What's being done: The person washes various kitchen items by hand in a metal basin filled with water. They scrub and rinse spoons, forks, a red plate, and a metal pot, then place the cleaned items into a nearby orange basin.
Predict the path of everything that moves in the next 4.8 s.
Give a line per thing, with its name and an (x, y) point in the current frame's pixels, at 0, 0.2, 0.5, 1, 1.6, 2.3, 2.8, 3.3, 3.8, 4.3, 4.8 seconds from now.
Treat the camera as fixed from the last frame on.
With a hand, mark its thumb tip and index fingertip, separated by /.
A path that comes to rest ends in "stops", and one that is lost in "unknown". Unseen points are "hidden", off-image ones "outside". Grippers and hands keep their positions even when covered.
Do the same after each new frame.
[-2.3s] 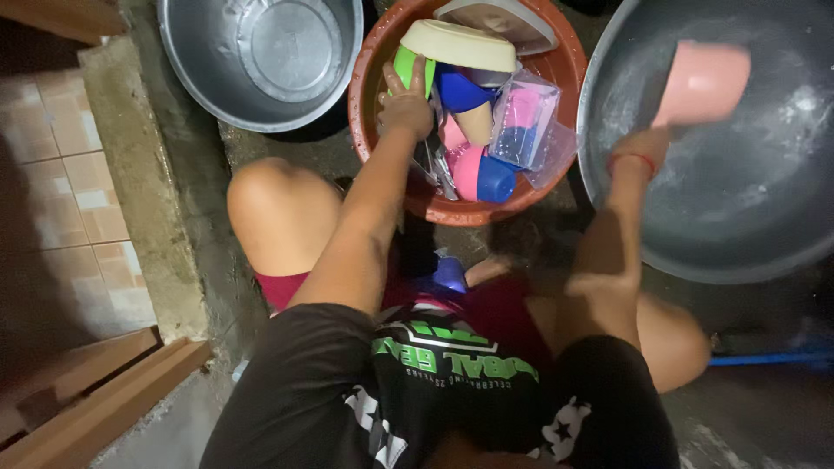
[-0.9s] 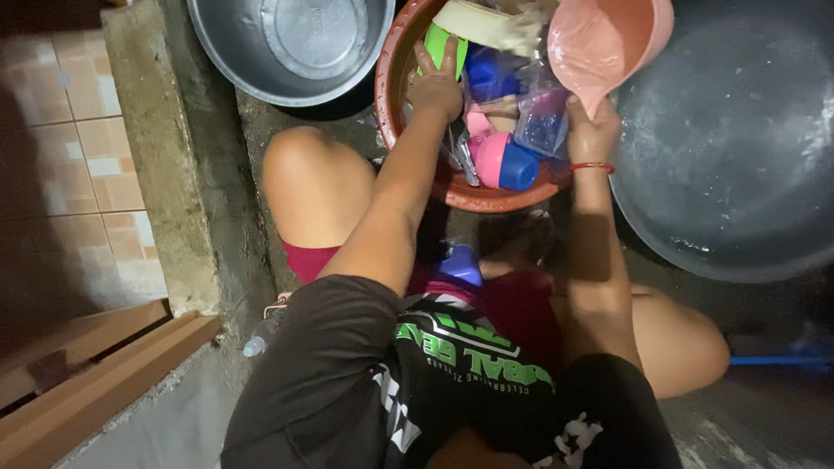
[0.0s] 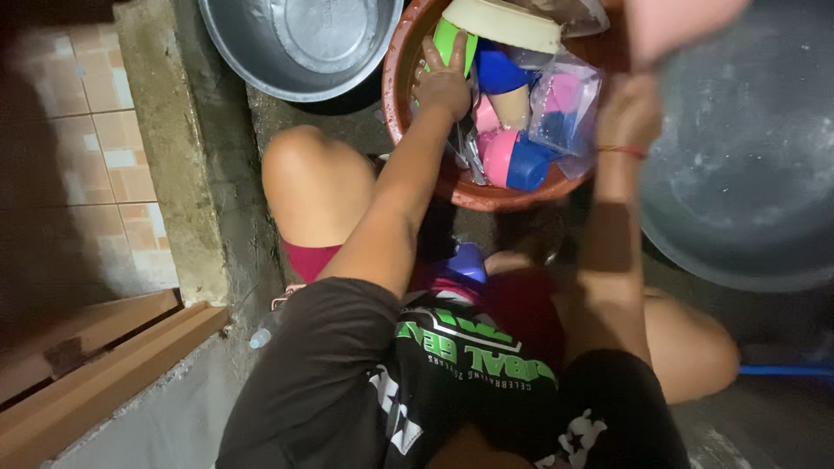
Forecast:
pink plastic water dipper: (678, 26) (757, 74) (702, 115) (704, 70) (630, 38) (575, 32) (736, 119) (695, 94) (645, 49) (599, 33) (641, 22)
left hand: (470, 76)/(461, 28) (465, 82)/(459, 29) (469, 86)/(460, 33) (471, 82)/(461, 32) (473, 81)/(463, 29) (471, 84)/(462, 31) (459, 90)/(463, 35) (466, 87)/(463, 34) stops
right hand: (623, 83)/(622, 93) (685, 126)/(684, 133) (652, 154)/(650, 161) (661, 112)/(655, 116) (597, 97)/(603, 84) (580, 96)/(585, 85) (670, 156)/(671, 163) (664, 124)/(654, 129) (615, 101)/(612, 103) (571, 93)/(579, 89) (608, 80)/(611, 78)

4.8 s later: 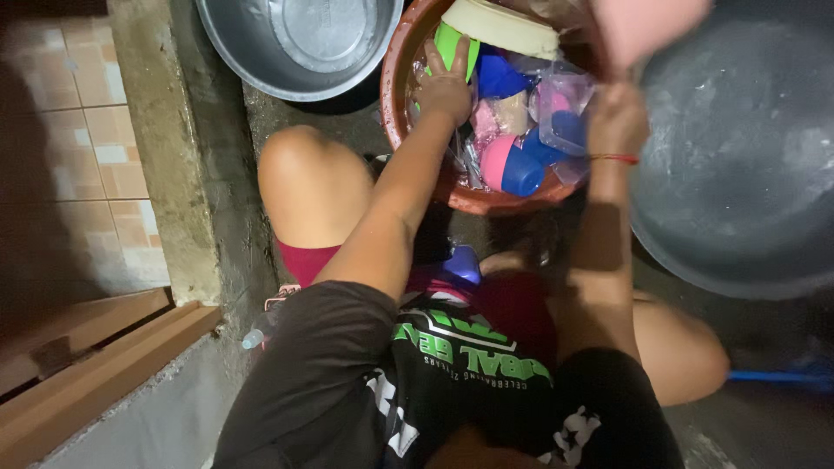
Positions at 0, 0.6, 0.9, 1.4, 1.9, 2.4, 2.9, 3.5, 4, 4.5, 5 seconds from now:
pink plastic water dipper: (645, 29) (682, 125) (694, 91) (662, 49) (590, 46) (567, 33) (728, 102) (683, 113) (682, 67) (608, 48) (583, 39)
right hand: (611, 85)/(613, 83) (643, 156)/(640, 160) (662, 121)/(654, 126) (620, 108)/(620, 104) (564, 108)/(566, 97) (558, 107)/(568, 95) (664, 142)/(667, 146) (653, 134)/(645, 142) (636, 118)/(634, 125) (580, 112)/(585, 103) (558, 107)/(567, 98)

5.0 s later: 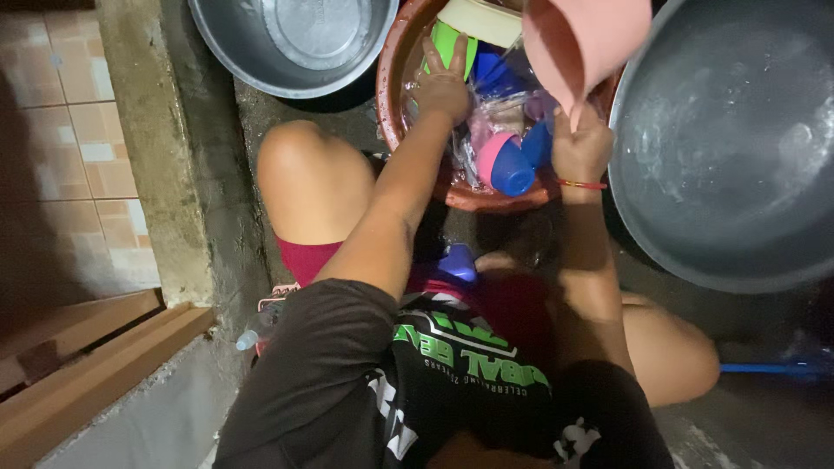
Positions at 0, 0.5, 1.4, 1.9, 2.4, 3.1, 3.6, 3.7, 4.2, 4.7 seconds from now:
pink plastic water dipper: (584, 43) (700, 56) (692, 93) (627, 57) (587, 49) (574, 38) (673, 82) (673, 101) (684, 105) (682, 87)
left hand: (454, 89)/(462, 32) (462, 87)/(460, 36) (464, 90)/(460, 37) (463, 101)/(466, 40) (464, 112)/(471, 35) (453, 102)/(468, 40) (454, 92)/(468, 39) (454, 92)/(468, 39) (453, 95)/(470, 38) (470, 104)/(465, 45)
right hand: (559, 110)/(568, 101) (638, 121)/(638, 121) (652, 132)/(647, 137) (594, 111)/(595, 109) (559, 115)/(565, 105) (554, 108)/(572, 94) (625, 123)/(627, 119) (628, 130)/(629, 129) (647, 134)/(662, 124) (636, 141)/(652, 129)

